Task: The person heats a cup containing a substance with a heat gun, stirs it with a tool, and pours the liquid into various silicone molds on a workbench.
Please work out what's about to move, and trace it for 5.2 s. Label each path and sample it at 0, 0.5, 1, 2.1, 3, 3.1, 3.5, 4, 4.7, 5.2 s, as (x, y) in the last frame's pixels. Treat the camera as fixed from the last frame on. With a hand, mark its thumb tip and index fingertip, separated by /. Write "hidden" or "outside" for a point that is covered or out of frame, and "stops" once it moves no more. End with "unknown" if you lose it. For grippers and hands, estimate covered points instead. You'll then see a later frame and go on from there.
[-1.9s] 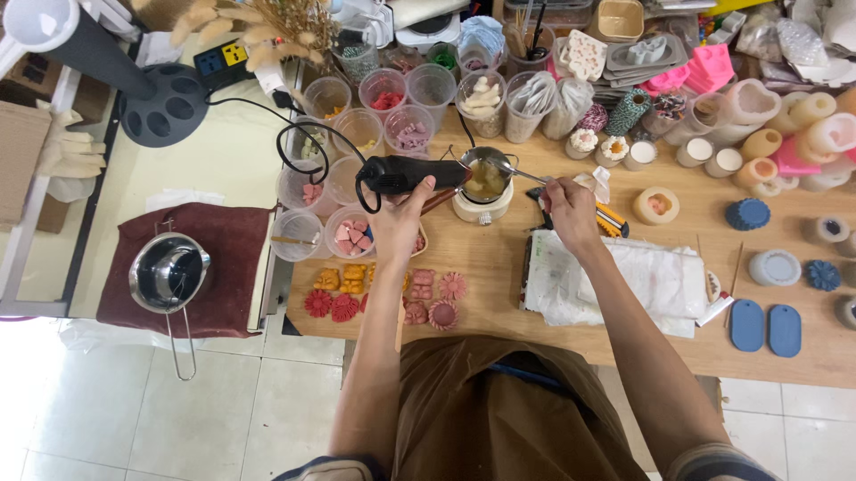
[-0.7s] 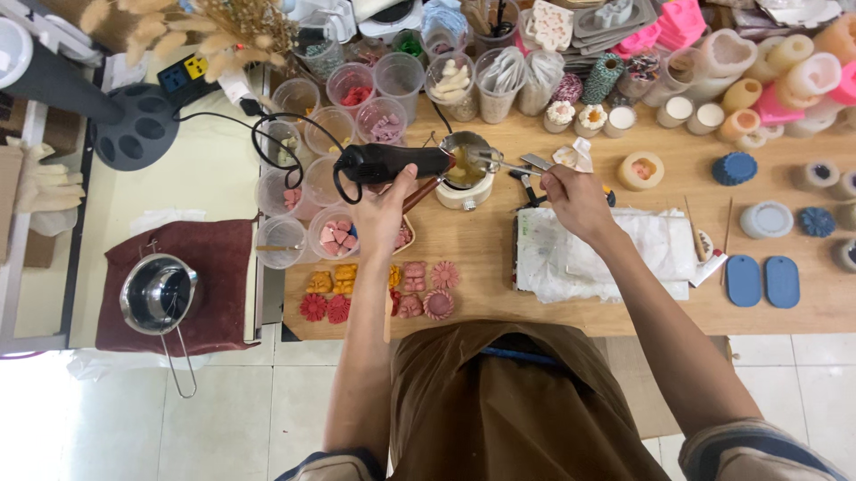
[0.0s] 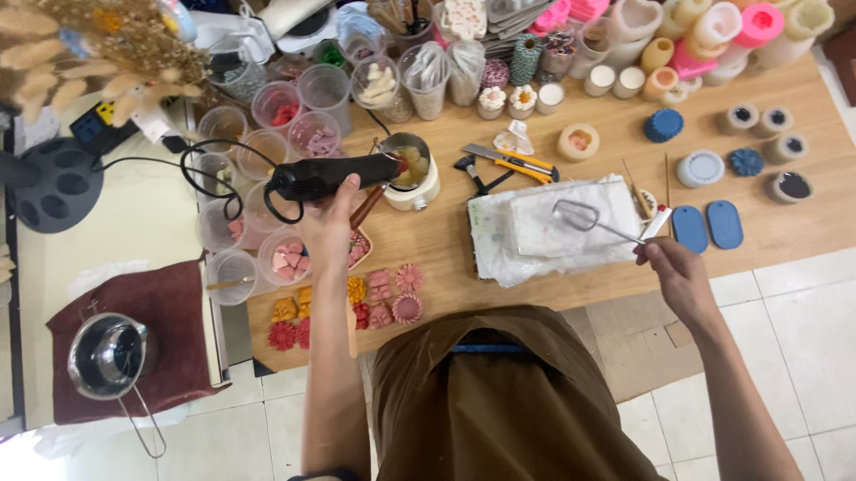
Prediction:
black heat gun: (334, 175) (331, 178) (327, 171) (331, 163) (330, 148) (323, 151) (314, 158) (306, 168) (342, 145) (316, 150)
left hand: (351, 180)/(339, 172) (350, 181)/(332, 173) (346, 174)/(327, 168) (350, 167)/(321, 153) (350, 152)/(334, 150) (346, 157)/(332, 151) (336, 164)/(312, 152) (322, 170)/(304, 158) (366, 149)/(343, 135) (344, 148)/(329, 147)
right hand: (648, 245)/(637, 253) (647, 229)/(653, 228) (586, 162)/(593, 159) (498, 173)/(495, 169) (410, 231)/(415, 220) (373, 257)/(381, 240) (160, 396)/(152, 377) (137, 410)/(120, 391) (388, 188)/(363, 117) (205, 261)/(194, 251)

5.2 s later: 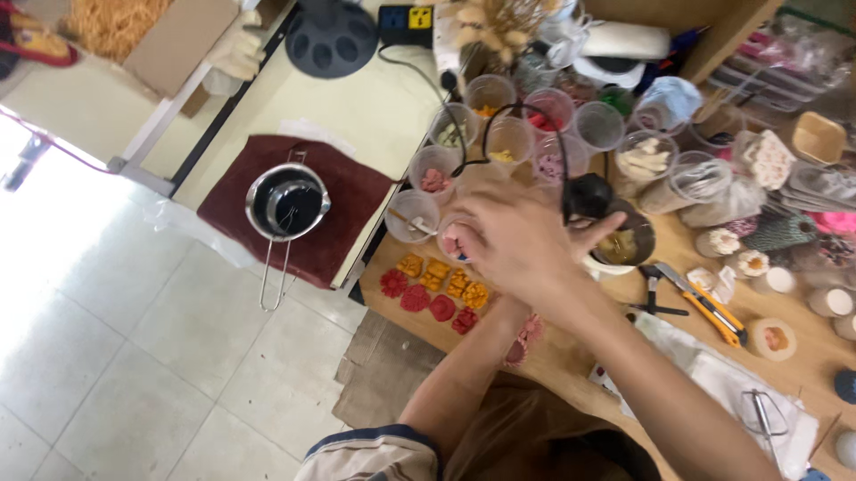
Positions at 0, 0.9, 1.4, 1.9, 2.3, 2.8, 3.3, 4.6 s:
black heat gun: (593, 199) (576, 198) (587, 209) (586, 213) (593, 219) (587, 219) (574, 217) (573, 220)
thin golden stirring stick: (404, 219) hidden hidden (693, 272) (643, 259) (650, 262) (650, 262) (634, 262)
left hand: (624, 219)/(604, 204) (594, 211)/(586, 201) (595, 224)/(592, 232) (601, 225)/(586, 210) (605, 234)/(582, 211) (599, 230)/(577, 209) (584, 227)/(564, 211) (583, 231)/(566, 215)
right hand: (464, 234)/(460, 218) (411, 201)/(411, 197) (476, 225)/(466, 219) (736, 285)/(726, 277) (673, 269)/(664, 262) (606, 302)/(602, 303) (585, 281)/(591, 295) (676, 268)/(662, 264)

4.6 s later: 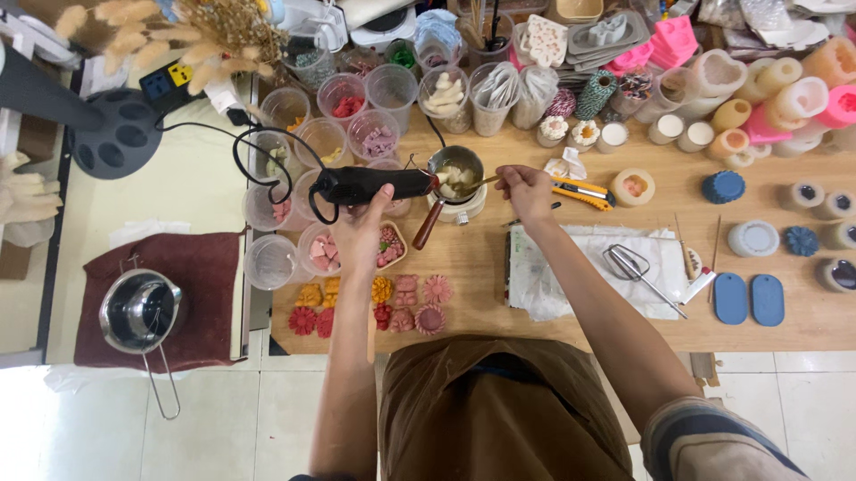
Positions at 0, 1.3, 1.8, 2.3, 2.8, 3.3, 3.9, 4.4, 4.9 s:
black heat gun: (374, 184) (395, 173) (407, 152) (400, 157) (398, 160) (396, 153) (404, 149) stops
left hand: (385, 189)/(369, 182) (409, 179)/(385, 169) (426, 157)/(416, 155) (418, 166)/(413, 170) (417, 170)/(404, 164) (415, 164)/(403, 155) (423, 164)/(411, 156) (421, 159)/(388, 153) (418, 158)/(404, 149)
right hand: (506, 170)/(497, 173) (526, 180)/(516, 178) (526, 180)/(515, 177) (505, 167)/(499, 165) (509, 173)/(498, 177) stops

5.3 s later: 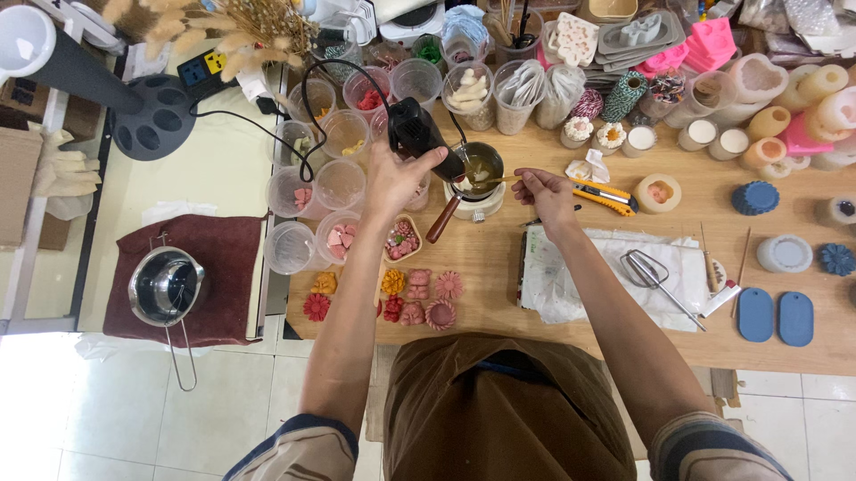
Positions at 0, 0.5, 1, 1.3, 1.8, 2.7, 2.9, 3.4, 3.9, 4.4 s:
right hand: (527, 174)/(516, 174) (528, 174)/(517, 174) (531, 173)/(520, 174) (540, 170)/(528, 171) (545, 170)/(534, 169) stops

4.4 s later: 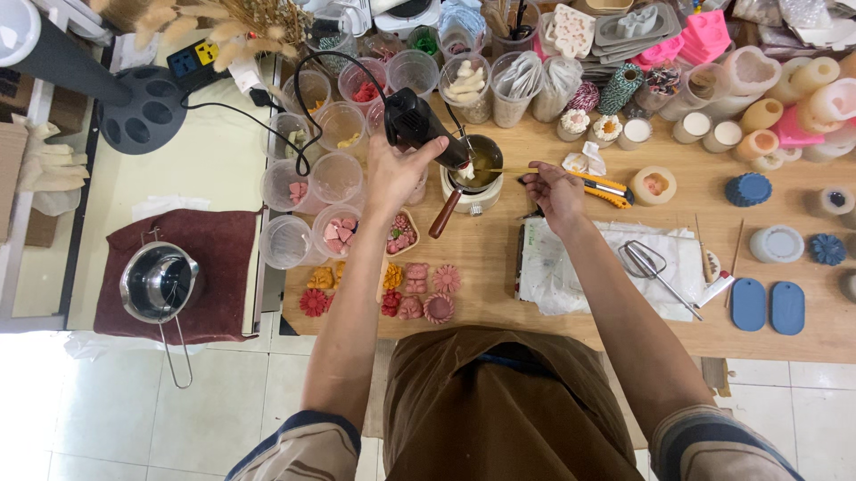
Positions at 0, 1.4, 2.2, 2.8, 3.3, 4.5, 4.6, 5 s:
right hand: (544, 166)/(533, 165) (528, 147)/(518, 154) (542, 150)/(531, 151) (521, 160)/(510, 161) (524, 162)/(513, 164) (527, 151)/(518, 157) stops

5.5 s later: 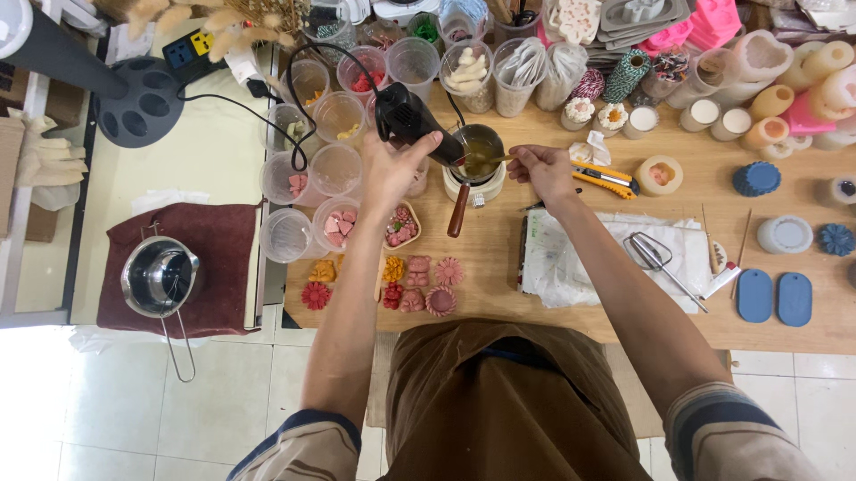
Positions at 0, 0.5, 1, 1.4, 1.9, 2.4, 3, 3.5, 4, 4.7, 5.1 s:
thin golden stirring stick: (498, 159) (501, 153) (502, 156) (503, 142) (504, 152) stops
right hand: (521, 150)/(511, 153) (529, 142)/(518, 147) (527, 138)/(518, 144) (526, 132)/(518, 137) (522, 130)/(517, 139) (527, 137)/(519, 149) (529, 139)/(520, 151) (542, 142)/(530, 150) stops

